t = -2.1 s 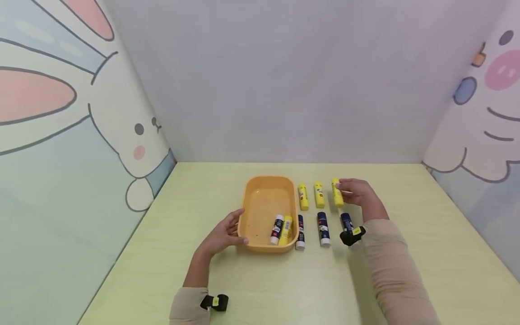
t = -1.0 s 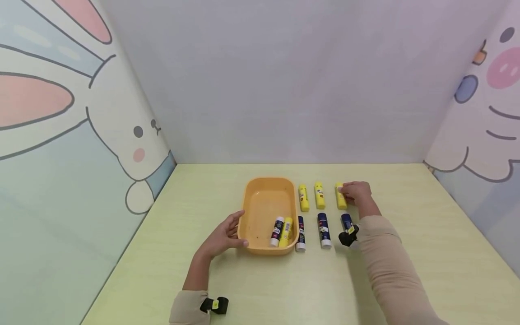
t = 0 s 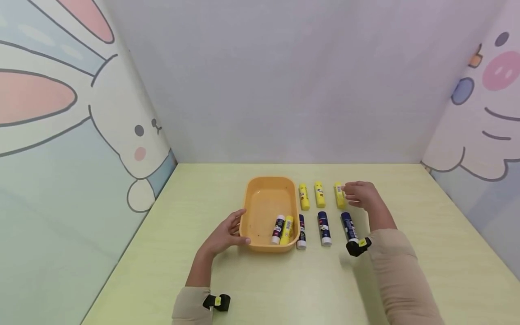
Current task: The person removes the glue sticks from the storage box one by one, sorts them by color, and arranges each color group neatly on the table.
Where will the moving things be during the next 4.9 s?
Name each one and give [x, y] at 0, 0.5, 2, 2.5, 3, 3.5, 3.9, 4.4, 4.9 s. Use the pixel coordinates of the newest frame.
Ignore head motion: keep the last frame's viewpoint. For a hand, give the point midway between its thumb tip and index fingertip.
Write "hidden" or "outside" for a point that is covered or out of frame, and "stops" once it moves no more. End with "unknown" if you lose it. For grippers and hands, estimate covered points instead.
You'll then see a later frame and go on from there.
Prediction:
dark blue glue stick: [278, 229] [278, 229] [278, 229] [271, 229] [267, 229] [263, 232] [259, 234] stops
right hand: [347, 187] [324, 185] [271, 205] [263, 202] [264, 213] [260, 220] [256, 227] stops

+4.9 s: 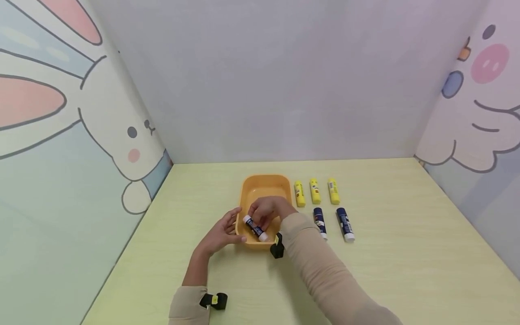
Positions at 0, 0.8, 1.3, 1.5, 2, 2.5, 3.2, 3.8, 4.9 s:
dark blue glue stick: [255, 228] [261, 215] [272, 209] [277, 206] [289, 203] [305, 202] [326, 203] [348, 210] [370, 222]
right hand: [251, 225] [256, 209] [269, 202] [274, 199] [287, 195] [303, 192] [327, 195] [348, 200] [374, 215]

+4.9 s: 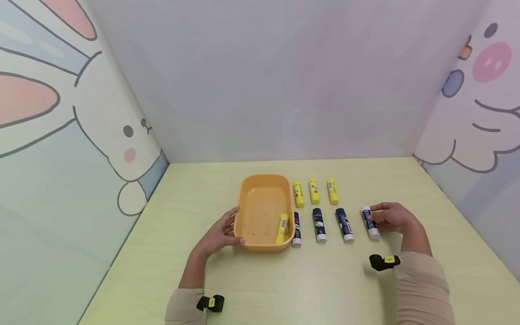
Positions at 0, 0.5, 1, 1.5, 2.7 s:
right hand: [373, 216] [373, 217] [376, 216] [374, 204] [363, 196]

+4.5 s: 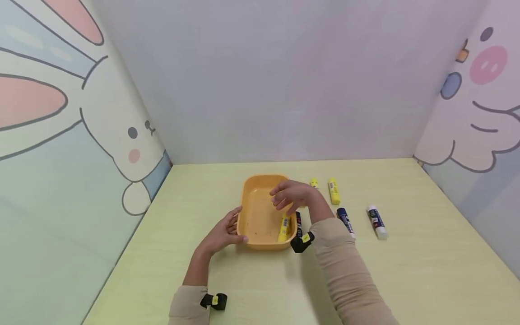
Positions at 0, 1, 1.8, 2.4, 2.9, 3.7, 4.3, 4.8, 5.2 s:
yellow glue stick: [284, 227] [284, 227] [272, 230] [269, 231] [271, 218] [291, 195] [324, 191] [348, 188] [357, 190]
right hand: [272, 199] [261, 204] [265, 215] [267, 228] [265, 212] [287, 186] [323, 182] [349, 180] [359, 183]

